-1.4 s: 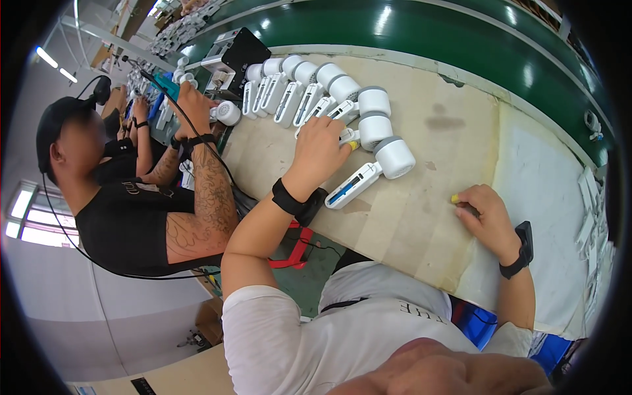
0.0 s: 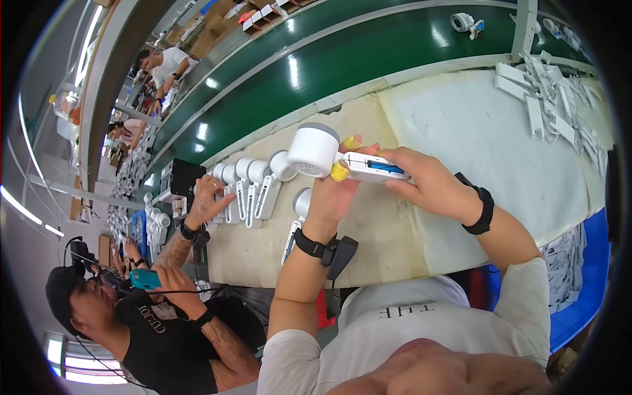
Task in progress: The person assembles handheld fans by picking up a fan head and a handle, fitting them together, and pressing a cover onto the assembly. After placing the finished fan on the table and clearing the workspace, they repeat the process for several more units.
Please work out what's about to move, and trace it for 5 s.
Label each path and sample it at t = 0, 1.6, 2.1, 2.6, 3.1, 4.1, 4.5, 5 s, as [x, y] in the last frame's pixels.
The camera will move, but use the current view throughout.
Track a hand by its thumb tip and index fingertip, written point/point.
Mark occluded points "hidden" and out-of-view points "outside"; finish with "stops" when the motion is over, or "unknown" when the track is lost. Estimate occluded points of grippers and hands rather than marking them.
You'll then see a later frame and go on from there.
white handheld fan: [341, 158] [355, 169] [352, 170] [359, 173] [350, 161] [359, 172] [341, 182] [328, 185]
white handle cover: [375, 172] [390, 186] [388, 188] [397, 180] [430, 105] [389, 175] [377, 179] [365, 188]
left hand: [343, 160]/[355, 137] [372, 175]/[358, 145] [370, 176]/[359, 145] [375, 177]/[359, 145] [347, 162]/[353, 141] [370, 174]/[366, 148] [360, 176]/[354, 151] [334, 184]/[335, 157]
right hand: [390, 187]/[384, 154] [399, 192]/[379, 167] [398, 194]/[376, 170] [401, 197]/[384, 160] [427, 128]/[416, 92] [402, 184]/[385, 154] [394, 188]/[377, 159] [387, 192]/[387, 184]

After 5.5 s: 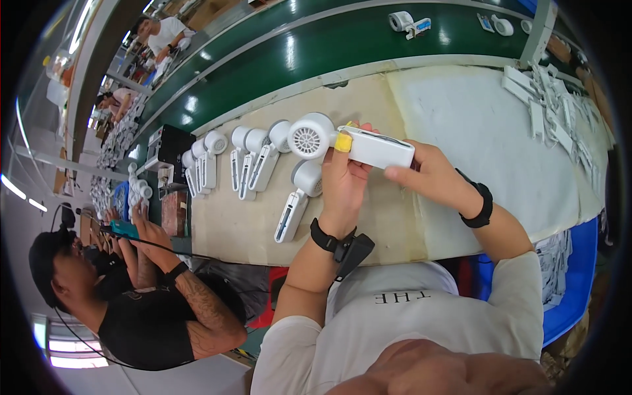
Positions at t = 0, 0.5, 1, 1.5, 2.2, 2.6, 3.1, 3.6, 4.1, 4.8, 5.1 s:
white handheld fan: [344, 143] [270, 136] [279, 164] [240, 162] [236, 170] stops
white handheld fan: [299, 197] [299, 197] [299, 197] [299, 197] [269, 167] [257, 164] stops
white handheld fan: [271, 155] [271, 155] [271, 155] [234, 143] stops
round white fan head: [400, 21] [400, 21] [400, 21] [400, 21] [400, 21] [400, 21] [390, 66] [408, 129] [429, 110] [426, 131] [407, 143]
white fan handle with blue battery: [419, 28] [419, 28] [419, 28] [419, 28] [419, 28] [386, 40] [382, 78] [376, 151] [385, 162] [398, 156] [380, 159]
left hand: [340, 136]/[352, 122] [276, 161]/[264, 147] [274, 179]/[269, 169] [239, 173]/[233, 165] [265, 186]/[262, 171] [319, 200]/[321, 173] [330, 92]/[351, 93] [353, 114]/[374, 110] [384, 146]/[389, 139] [394, 165]/[386, 147] [392, 165]/[390, 159]
right hand: [389, 165]/[392, 165] [392, 192]/[386, 181] [391, 197]/[387, 188] [393, 204]/[387, 195] [399, 159]/[394, 149] [391, 30]/[377, 14] [373, 68]/[375, 90] [411, 150]/[400, 90] [414, 123]/[411, 104] [420, 145]/[404, 105] [413, 150]/[399, 111]

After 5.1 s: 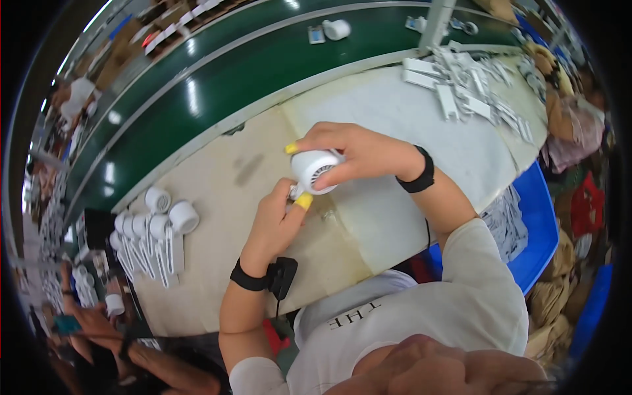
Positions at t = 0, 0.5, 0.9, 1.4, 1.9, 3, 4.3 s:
round white fan head: [317, 171] [259, 139] [282, 141] [240, 157] [229, 169] [259, 174] [206, 211]
white fan handle with blue battery: [295, 193] [288, 196] [287, 203] [278, 164] [263, 168] hidden [196, 252]
white handle cover: hidden hidden [440, 89] [294, 170] [272, 175] [257, 221] [201, 252]
round white fan head: [338, 30] [338, 30] [338, 30] [338, 30] [338, 30] [338, 30] [307, 160]
white fan handle with blue battery: [316, 35] [316, 35] [316, 35] [316, 35] [316, 35] [316, 35] [273, 241]
left hand: [305, 202]/[302, 194] [268, 166]/[283, 154] [295, 173]/[295, 161] [265, 164]/[270, 147] [258, 171]/[260, 148] [258, 207]/[245, 182] [266, 163]/[309, 174]
right hand: [321, 183]/[297, 147] [463, 104]/[443, 90] [450, 97]/[437, 85] [311, 177]/[289, 138] [291, 180]/[267, 145] [294, 213]/[293, 196] [316, 184]/[268, 150]

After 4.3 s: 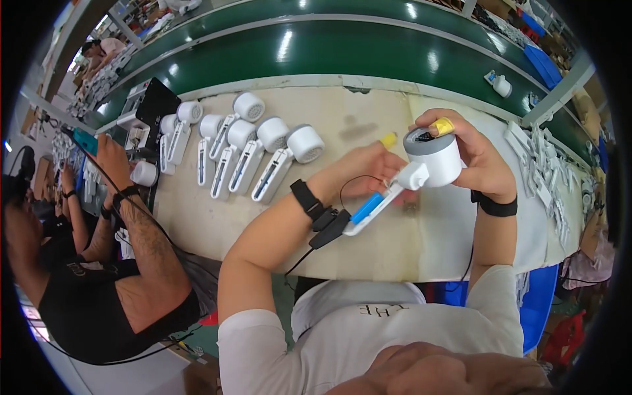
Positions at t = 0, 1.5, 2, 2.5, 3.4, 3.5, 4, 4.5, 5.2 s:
round white fan head: [433, 156] [427, 174] [403, 135] [374, 130] [335, 130] [335, 130] [343, 136] [319, 122] [314, 120]
white fan handle with blue battery: [373, 207] [393, 186] [399, 202] [397, 190] [381, 147] [380, 146] [376, 142] [383, 152] [347, 198]
white handle cover: hidden hidden hidden [469, 160] [395, 157] [392, 157] [383, 156] [374, 162] [352, 204]
white handheld fan: [184, 128] [184, 128] [184, 128] [184, 128] [184, 128] [184, 128] [184, 128] [184, 128] [375, 181]
left hand: [389, 138]/[415, 168] [392, 199]/[389, 182] [380, 169]/[388, 163] [377, 157]/[381, 147] [359, 143]/[361, 125] [358, 141]/[360, 123] [365, 147]/[367, 127] [337, 140]/[338, 120] [337, 152]/[331, 125]
right hand: [443, 179]/[430, 130] [434, 180]/[422, 147] [484, 130]/[482, 121] [482, 172]/[466, 160] [404, 179]/[404, 140] [398, 178]/[398, 140] [383, 169]/[382, 139] [381, 183]/[378, 169] [399, 186]/[397, 174]

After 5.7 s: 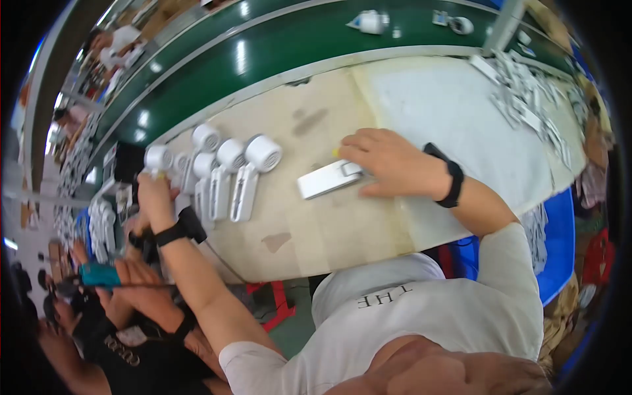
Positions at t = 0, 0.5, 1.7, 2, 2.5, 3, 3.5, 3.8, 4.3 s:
round white fan head: [158, 158] [153, 175] stops
white handheld fan: [348, 173] [398, 143] [363, 140] [345, 135] [356, 148] [500, 157] [512, 160] [569, 116] hidden
white handle cover: [328, 181] [378, 151] [396, 156] [388, 143] [402, 144] [415, 144] stops
left hand: [159, 178]/[153, 176] [206, 142]/[198, 122] [379, 142]/[387, 131] [343, 124]/[369, 119] [393, 154]/[389, 132] [489, 178]/[488, 133] [498, 156]/[487, 126] [466, 218]/[478, 187] [480, 203]/[483, 182]
right hand: [365, 181]/[347, 153] [415, 148]/[400, 127] [391, 167]/[389, 125] [395, 158]/[396, 120] [416, 157]/[392, 124] [503, 159]/[485, 143] [520, 159]/[500, 138] [569, 113]/[561, 115] [516, 86]/[510, 80]

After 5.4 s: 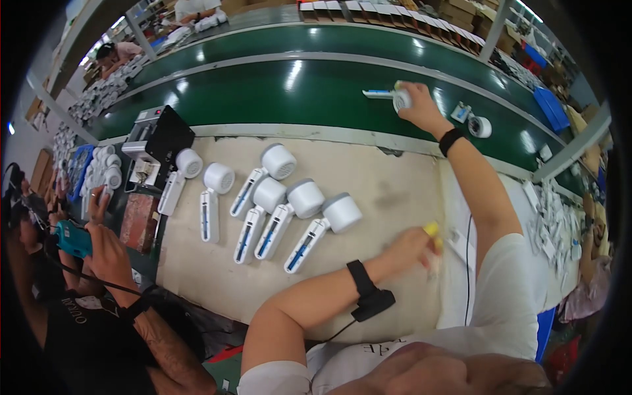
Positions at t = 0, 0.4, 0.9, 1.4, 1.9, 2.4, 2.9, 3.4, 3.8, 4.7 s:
white handle cover: [461, 247] [461, 247] [461, 247] [461, 247] [461, 247] [461, 247] [461, 247] [477, 223] [441, 232] [436, 254]
round white fan head: [403, 99] [476, 212] [481, 227] [478, 230] [474, 230] [493, 265] [488, 252] [422, 186] [408, 200] [405, 220]
white fan handle with blue battery: [378, 94] [406, 230] [425, 235] [420, 234] [413, 240] [414, 252] [426, 269] [427, 237] [425, 213] [441, 244]
left hand: [431, 226]/[436, 242] [392, 187]/[424, 197] [427, 215]/[437, 206] [418, 207]/[435, 206] [429, 231]/[433, 221] [420, 258]/[417, 244] [437, 258]/[435, 255] [416, 209]/[420, 197] [414, 213]/[416, 194] [423, 239]/[419, 199]
right hand: [403, 113]/[403, 83] [471, 229]/[474, 167] [470, 234]/[482, 202] [468, 235]/[478, 206] [463, 232]/[470, 223] [466, 269]/[458, 235] [474, 246]/[463, 216] [466, 241]/[475, 212] [437, 242]/[450, 210] [429, 272]/[435, 253]

